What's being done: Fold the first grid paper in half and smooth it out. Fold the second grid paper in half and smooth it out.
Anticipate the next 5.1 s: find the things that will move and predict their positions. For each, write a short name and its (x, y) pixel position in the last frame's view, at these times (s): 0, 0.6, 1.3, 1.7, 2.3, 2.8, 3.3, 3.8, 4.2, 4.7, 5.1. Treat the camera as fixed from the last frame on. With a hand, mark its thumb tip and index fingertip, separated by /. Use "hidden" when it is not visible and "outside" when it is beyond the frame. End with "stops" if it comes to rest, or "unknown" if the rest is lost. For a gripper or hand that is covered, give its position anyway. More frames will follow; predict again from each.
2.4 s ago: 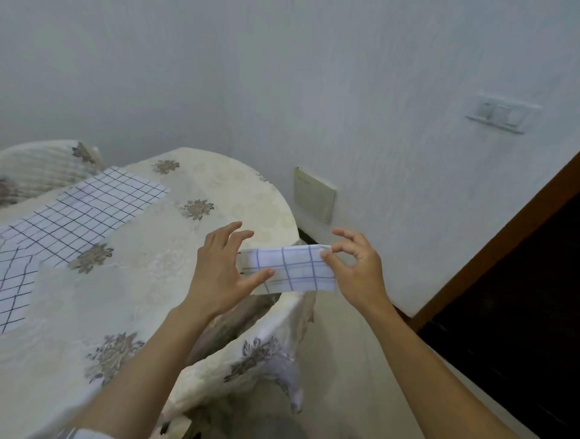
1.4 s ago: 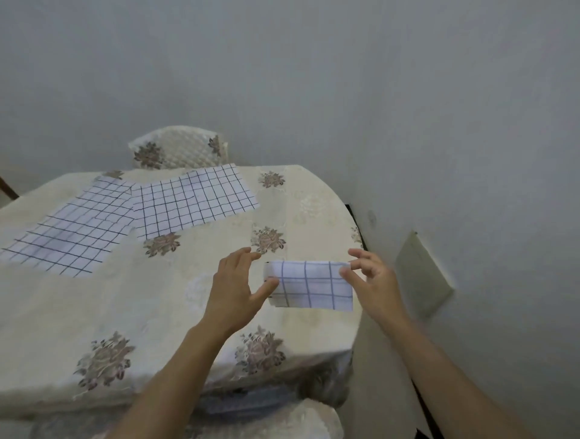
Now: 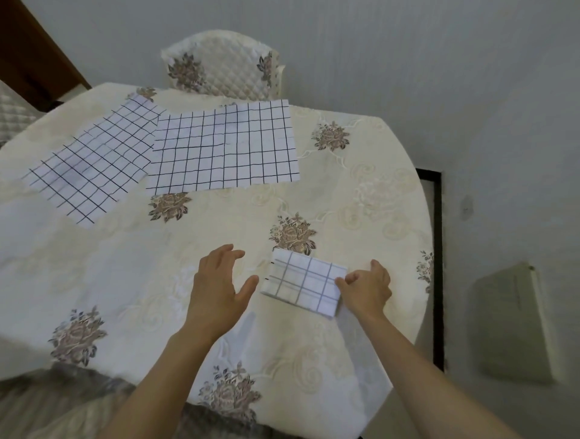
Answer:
left hand: (255, 276)/(242, 254) (253, 289)/(243, 265) (223, 315)/(214, 280) (246, 361)/(234, 315) (451, 400)/(423, 349) (466, 231)/(444, 205) (417, 161)/(397, 147) (385, 118)/(358, 116) (349, 105)/(329, 102) (348, 73)/(330, 74) (337, 56)/(320, 57)
right hand: (339, 279)/(342, 286) (319, 294)/(337, 260) (298, 342)/(332, 294) (348, 400)/(389, 333) outside outside (488, 141)/(494, 112) (422, 90)/(412, 70) (381, 67)/(371, 50) (374, 41)/(361, 24) (352, 25)/(335, 9)

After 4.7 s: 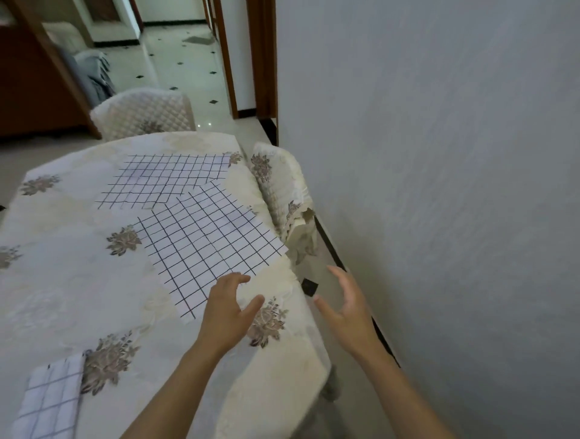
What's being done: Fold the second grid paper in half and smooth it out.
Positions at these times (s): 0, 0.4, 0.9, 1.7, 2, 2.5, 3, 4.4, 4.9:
white grid paper sheet: (210, 244) (210, 244) (210, 244) (210, 244) (210, 244) (211, 239) (225, 239) (232, 267) (218, 314)
left hand: (261, 295)/(250, 278) (268, 270)/(253, 255) (258, 250)/(243, 243) (253, 253)/(236, 256) (250, 273)/(232, 273) (233, 291)/(207, 290) (216, 315)/(209, 304) (202, 363)/(204, 356) (202, 424)/(204, 424)
right hand: (314, 295)/(326, 265) (323, 257)/(325, 227) (289, 226)/(285, 202) (284, 244)/(264, 233) (281, 244)/(265, 237) (283, 241)/(282, 239) (295, 229)/(294, 229) (301, 266)/(299, 269) (292, 290)/(294, 294)

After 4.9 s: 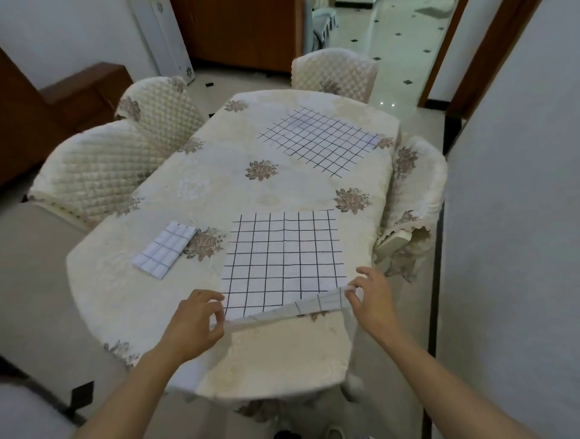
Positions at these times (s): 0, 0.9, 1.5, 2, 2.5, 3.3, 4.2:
white grid paper sheet: (284, 265) (285, 256) stops
left hand: (221, 326)/(221, 327) (223, 239)/(222, 237) (228, 215)/(227, 208) (253, 247)/(250, 237) (278, 279)/(262, 252) (244, 289)/(237, 264) (222, 297)/(224, 270)
right hand: (349, 289)/(349, 294) (342, 221)/(343, 222) (329, 198)/(330, 194) (305, 239)/(309, 225) (295, 271)/(298, 249) (311, 271)/(314, 249) (351, 265)/(338, 248)

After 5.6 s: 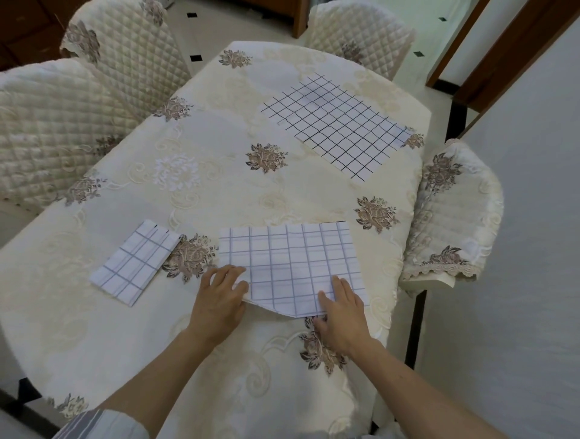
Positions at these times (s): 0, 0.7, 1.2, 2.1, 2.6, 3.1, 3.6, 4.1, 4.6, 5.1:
white grid paper sheet: (290, 269) (301, 274) (312, 284) (255, 314) (257, 293) (259, 271) (261, 272) (260, 271) (263, 269) (264, 268)
left hand: (235, 305)/(240, 295) (281, 327)/(279, 317) (231, 311)/(235, 301) (200, 377)/(195, 368) (199, 325)/(196, 324) (222, 254)/(214, 255) (221, 278)/(208, 269) (227, 304)/(212, 277) (228, 301)/(223, 280) (232, 299)/(222, 285)
right hand: (314, 314)/(321, 287) (306, 319)/(300, 316) (325, 321)/(322, 322) (299, 323)/(300, 319) (305, 318)/(299, 316) (302, 312)/(305, 315) (302, 303)/(304, 313) (303, 298)/(303, 308) (306, 294)/(305, 305) (306, 291)/(307, 300)

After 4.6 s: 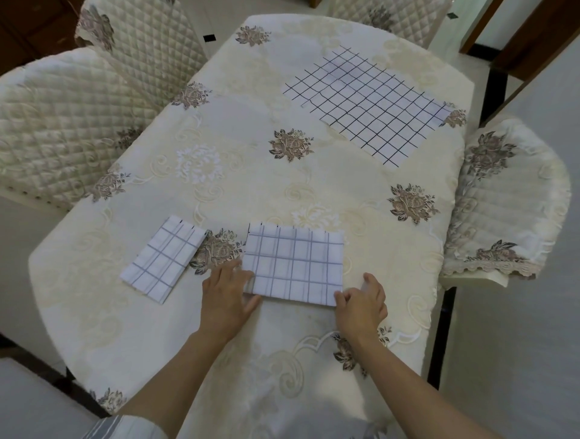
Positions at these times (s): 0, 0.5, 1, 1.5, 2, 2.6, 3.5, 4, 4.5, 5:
white grid paper sheet: (293, 265) (293, 264) (293, 264) (293, 263) (292, 264) (291, 262) (290, 263) (274, 300) (266, 323) (263, 325)
left hand: (258, 299)/(251, 278) (262, 297)/(250, 282) (261, 293)/(250, 281) (282, 295)/(268, 266) (232, 290)/(233, 261) (288, 307)/(307, 269) (287, 296)/(294, 296) (255, 333)/(260, 333) (230, 355)/(229, 355) (227, 358)/(231, 357)
right hand: (338, 291)/(338, 303) (338, 289)/(339, 297) (327, 297)/(336, 275) (325, 298)/(338, 274) (343, 297)/(338, 272) (332, 300)/(333, 270) (331, 309)/(339, 271) (328, 320)/(322, 294) (306, 361)/(307, 361) (317, 355)/(304, 328)

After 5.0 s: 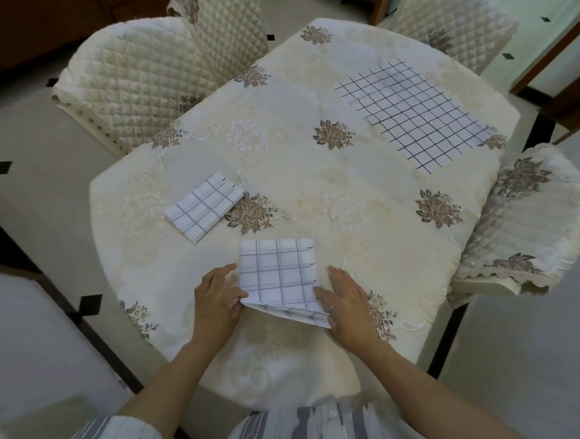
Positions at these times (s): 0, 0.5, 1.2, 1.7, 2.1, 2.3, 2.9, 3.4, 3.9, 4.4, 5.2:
white grid paper sheet: (281, 281) (280, 267) (280, 264) stops
left hand: (245, 299)/(248, 300) (245, 297)/(241, 299) (244, 280)/(243, 287) (246, 283)/(242, 289) (244, 277)/(241, 286) (245, 278)/(237, 266) (250, 279)/(252, 235) (275, 283)/(263, 234) (251, 280)/(252, 244) (248, 289)/(240, 250) (263, 294)/(270, 266)
right hand: (323, 321)/(316, 293) (314, 294)/(313, 284) (306, 284)/(315, 289) (311, 278)/(315, 284) (311, 274)/(315, 282) (311, 275)/(320, 270) (288, 277)/(304, 238) (272, 281)/(298, 235) (309, 279)/(319, 238) (308, 279)/(306, 248) (304, 281)/(306, 248)

